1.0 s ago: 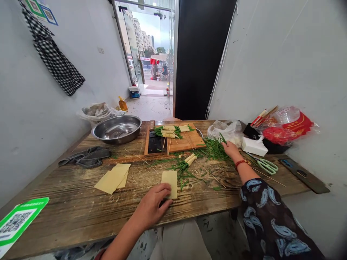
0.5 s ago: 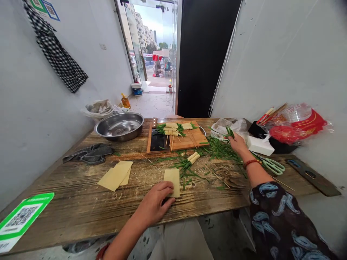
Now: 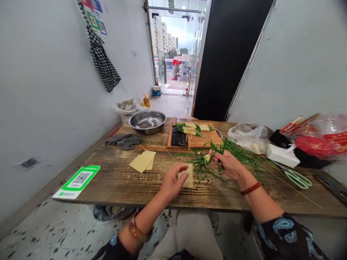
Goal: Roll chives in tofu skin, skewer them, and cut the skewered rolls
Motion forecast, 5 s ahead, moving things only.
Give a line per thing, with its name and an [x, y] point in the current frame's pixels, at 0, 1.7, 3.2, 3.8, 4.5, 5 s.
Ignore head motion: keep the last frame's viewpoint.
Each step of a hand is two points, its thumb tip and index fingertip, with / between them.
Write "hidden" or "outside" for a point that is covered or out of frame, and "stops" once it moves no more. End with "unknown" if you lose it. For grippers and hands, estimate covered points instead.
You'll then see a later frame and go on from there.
bunch of cut chives: [218, 152] [217, 161] [168, 177] [174, 176] [182, 160] [188, 176]
loose chive pieces: hidden hidden [216, 172] [214, 171] [192, 169] hidden
right hand: [212, 153]/[210, 155] [219, 163]/[218, 165] [216, 178]/[217, 172] [213, 170]/[214, 173] [193, 173]/[186, 167] [192, 177]/[185, 172]

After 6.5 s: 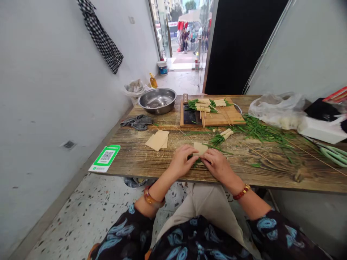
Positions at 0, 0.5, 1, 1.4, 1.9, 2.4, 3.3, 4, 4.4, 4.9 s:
tofu skin sheet: [200, 151] [201, 147] [197, 150] [198, 150] [197, 153] [198, 154] [204, 148] [204, 145] stops
bunch of cut chives: [198, 160] [199, 158] [199, 163] [197, 161] [203, 160] [204, 161] [206, 156] stops
small pinch of chive pieces: hidden hidden hidden hidden hidden hidden hidden [272, 122] [255, 115] [267, 108]
left hand: [197, 158]/[199, 155] [197, 158]/[198, 160] [198, 163]/[197, 163] [195, 161]/[196, 160] [195, 160]/[195, 163] [195, 161]/[195, 163] [199, 156]/[198, 158] stops
right hand: [201, 160]/[199, 161] [201, 158]/[201, 161] [200, 160]/[198, 162] [200, 160]/[198, 162] [195, 176]/[189, 175] [218, 176]/[209, 173] [261, 140]/[258, 140] [269, 124]/[269, 126] [257, 117]/[257, 121] [266, 108]/[263, 113]

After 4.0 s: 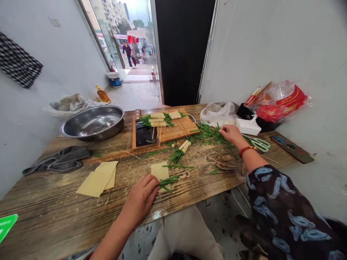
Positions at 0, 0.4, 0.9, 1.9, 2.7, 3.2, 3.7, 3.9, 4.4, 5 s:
bunch of cut chives: [168, 181] [167, 181] [167, 182] [160, 192] [161, 195] [163, 196] [163, 193] [163, 192] [159, 193] [159, 195]
small pinch of chive pieces: [220, 130] [208, 125] [214, 118] hidden hidden hidden hidden hidden hidden hidden
left hand: [158, 187]/[160, 189] [158, 186]/[160, 188] [158, 186]/[159, 189] [156, 193]/[160, 182] [156, 193]/[160, 191] [161, 196]/[163, 192] [161, 192]/[161, 195] [161, 192]/[161, 195] [158, 193]/[158, 197] [159, 192]/[160, 194]
right hand: [219, 132]/[219, 133] [209, 127]/[211, 129] [213, 119]/[213, 123] [160, 185]/[154, 184] [164, 192]/[161, 192] [165, 191]/[163, 194] [165, 195]/[163, 194] [166, 191]/[163, 191] [164, 194]/[162, 195] [163, 197]/[160, 194]

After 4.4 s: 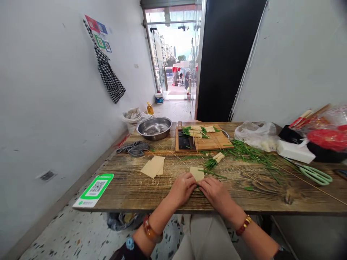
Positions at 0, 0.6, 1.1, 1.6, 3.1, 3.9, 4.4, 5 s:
bunch of cut chives: [197, 186] [197, 188] [200, 186] [199, 186] hidden hidden hidden [206, 182]
right hand: [201, 188]/[199, 189] [200, 190]/[197, 187] [204, 186]/[199, 184] [205, 189]/[202, 189] [203, 187]/[202, 190] [202, 183]/[201, 185] [201, 181]/[202, 185] [215, 172]/[211, 171]

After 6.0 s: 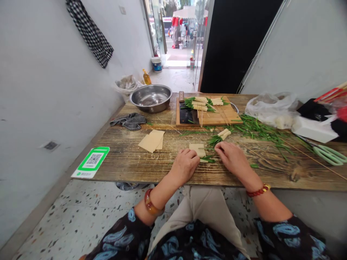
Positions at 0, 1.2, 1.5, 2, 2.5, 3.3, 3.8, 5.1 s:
right hand: [215, 150]/[215, 152] [212, 151]/[204, 147] [205, 159]/[202, 159] [206, 159]/[201, 159] [203, 160]/[202, 162] [206, 162]/[202, 160] [204, 159]/[203, 161] [202, 157]/[202, 160]

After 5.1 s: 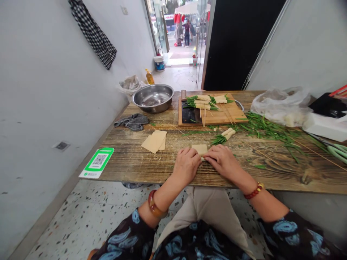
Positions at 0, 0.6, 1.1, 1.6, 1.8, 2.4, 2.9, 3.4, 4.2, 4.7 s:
left hand: [202, 160]/[199, 162] [201, 158]/[199, 160] [200, 158]/[197, 159] [197, 154]/[196, 157] [196, 155]/[196, 155] [196, 154]/[195, 156] [197, 152]/[196, 150] [198, 152]/[196, 154] stops
right hand: [205, 158]/[205, 160] [204, 159]/[204, 159] [204, 157]/[204, 158] [202, 157]/[202, 157] [202, 155]/[201, 157] [202, 155]/[200, 155] [202, 154]/[201, 153] [204, 150]/[202, 150] stops

